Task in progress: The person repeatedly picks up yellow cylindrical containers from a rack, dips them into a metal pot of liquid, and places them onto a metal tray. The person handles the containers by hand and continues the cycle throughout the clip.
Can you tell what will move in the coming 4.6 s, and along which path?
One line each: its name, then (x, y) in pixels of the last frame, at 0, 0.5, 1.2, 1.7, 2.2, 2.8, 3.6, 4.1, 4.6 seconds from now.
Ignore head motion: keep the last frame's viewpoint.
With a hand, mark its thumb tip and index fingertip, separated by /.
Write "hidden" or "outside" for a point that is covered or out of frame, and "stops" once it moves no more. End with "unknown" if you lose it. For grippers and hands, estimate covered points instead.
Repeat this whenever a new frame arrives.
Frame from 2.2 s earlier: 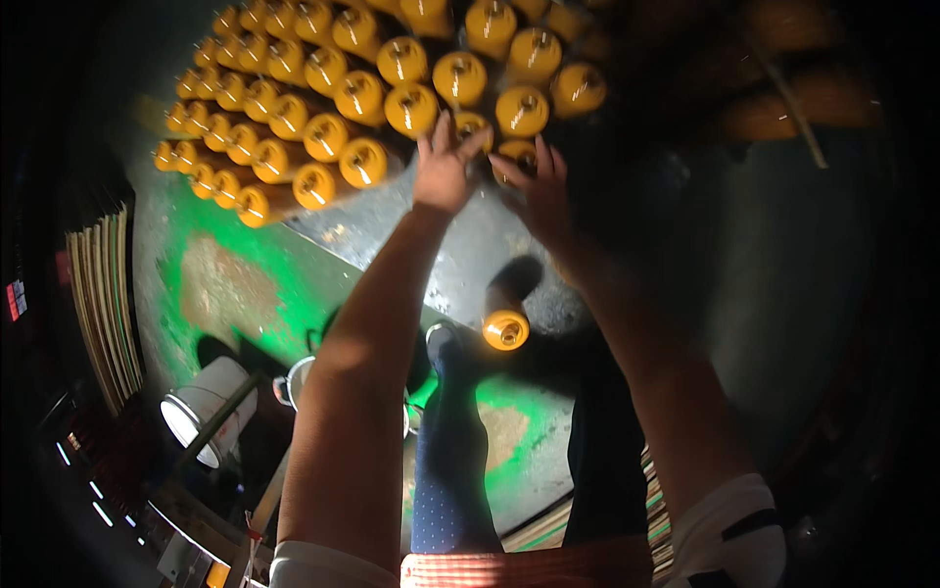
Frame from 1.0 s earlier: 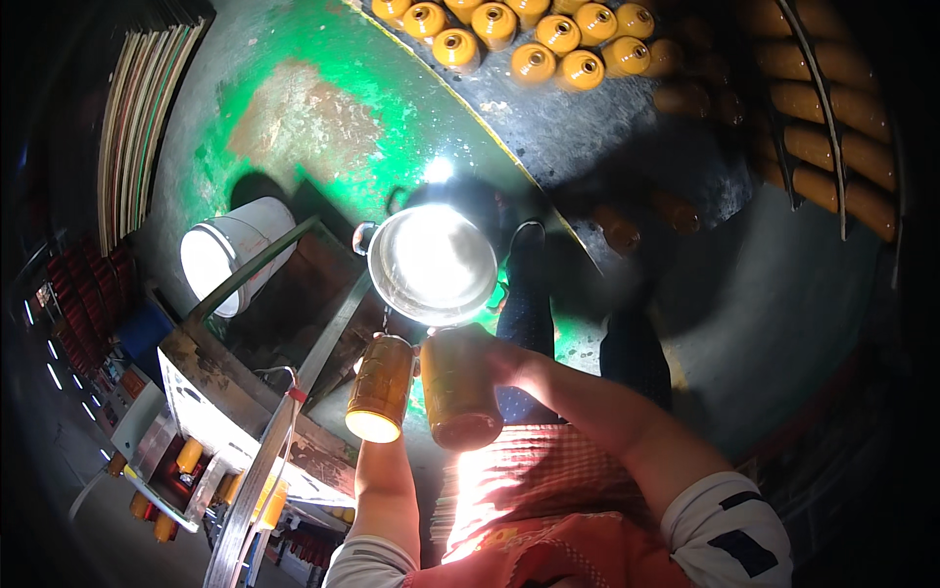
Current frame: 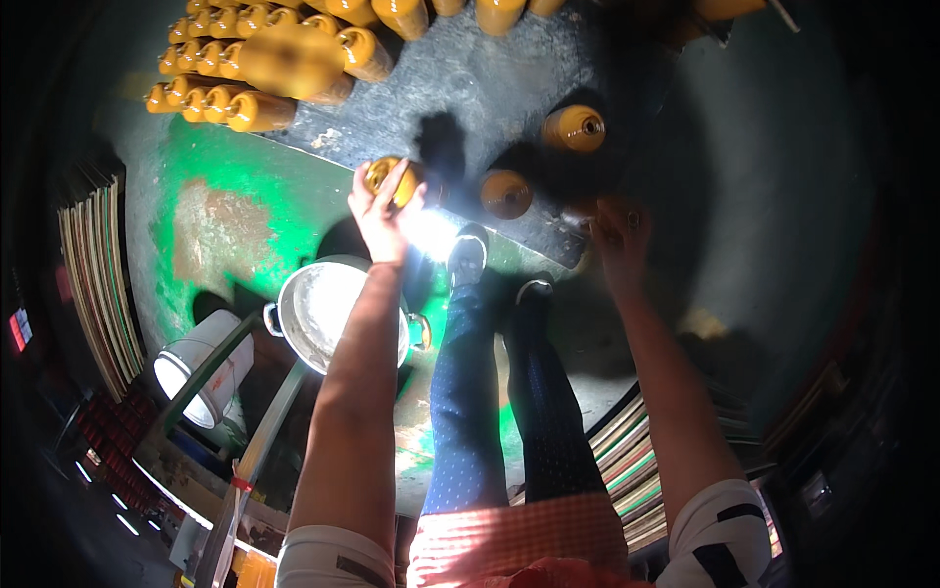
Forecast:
yellow cylindrical container: (392, 182) (437, 169) (436, 254) hidden hidden outside hidden hidden hidden
yellow cylindrical container: (602, 220) (585, 197) hidden hidden (453, 488) (373, 526) outside outside (318, 559)
yellow cylindrical container: (505, 193) (505, 193) (510, 208) (471, 539) (344, 586) outside hidden hidden hidden
yellow cylindrical container: (574, 128) (574, 128) (591, 171) (618, 512) (384, 508) (310, 536) hidden hidden hidden
left hand: (425, 192)/(405, 164) (461, 170)/(461, 154) (487, 266)/(496, 247) (452, 541)/(451, 534) (357, 578)/(344, 567) outside (274, 577)/(272, 574) outside/(307, 585) (327, 557)/(311, 554)
right hand: (593, 230)/(602, 207) (574, 192)/(574, 176) (592, 228)/(595, 214) (609, 503)/(617, 491) (424, 475)/(412, 474) (324, 514)/(312, 514) outside outside (296, 553)/(294, 553)

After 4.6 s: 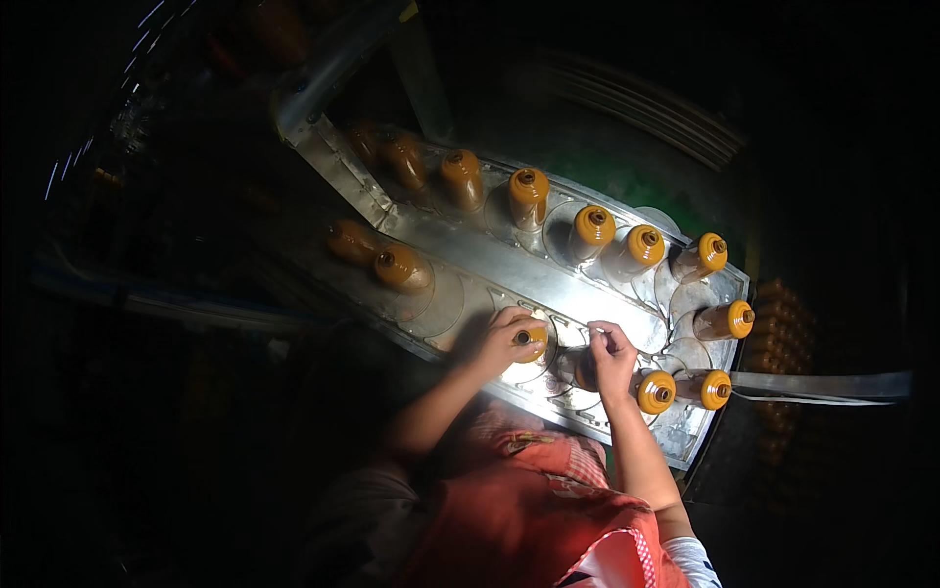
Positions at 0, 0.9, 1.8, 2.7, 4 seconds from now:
left hand: (535, 349)/(539, 322) (470, 176)/(462, 165) (606, 497)/(607, 498) (771, 499)/(766, 502) (767, 468)/(774, 458)
right hand: (591, 332)/(589, 326) (666, 443)/(671, 437) (636, 587)/(646, 584) outside (757, 503)/(760, 501)

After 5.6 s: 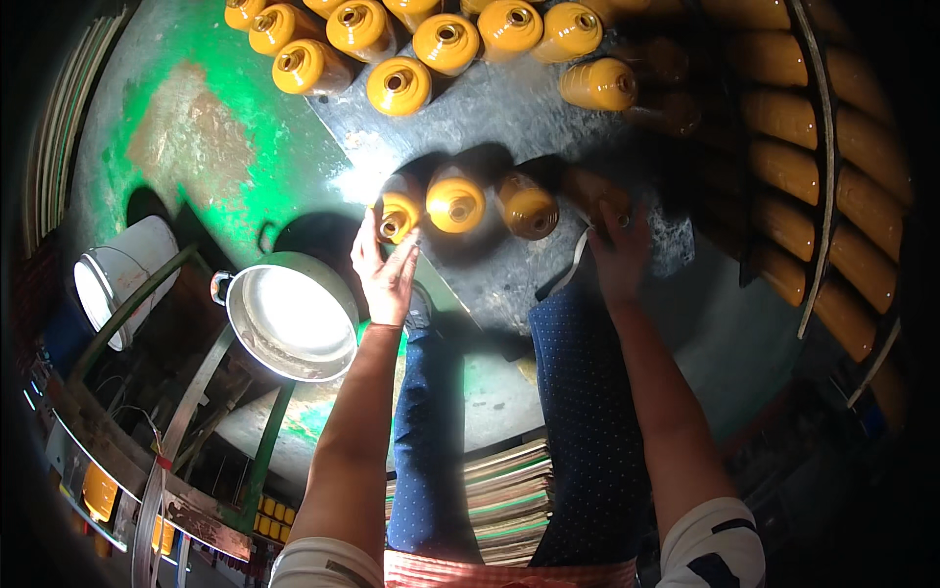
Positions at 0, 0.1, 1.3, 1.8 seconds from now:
yellow cylindrical container: (397, 212) (401, 210) (301, 425) (304, 431)
yellow cylindrical container: (598, 198) (599, 200) (401, 433) (368, 456)
left hand: (416, 246)/(414, 221) (415, 254)/(424, 233) (282, 399)/(300, 379) (297, 405)/(302, 390)
right hand: (597, 232)/(607, 201) (589, 235)/(601, 202) (388, 389)/(367, 382) (346, 414)/(330, 403)

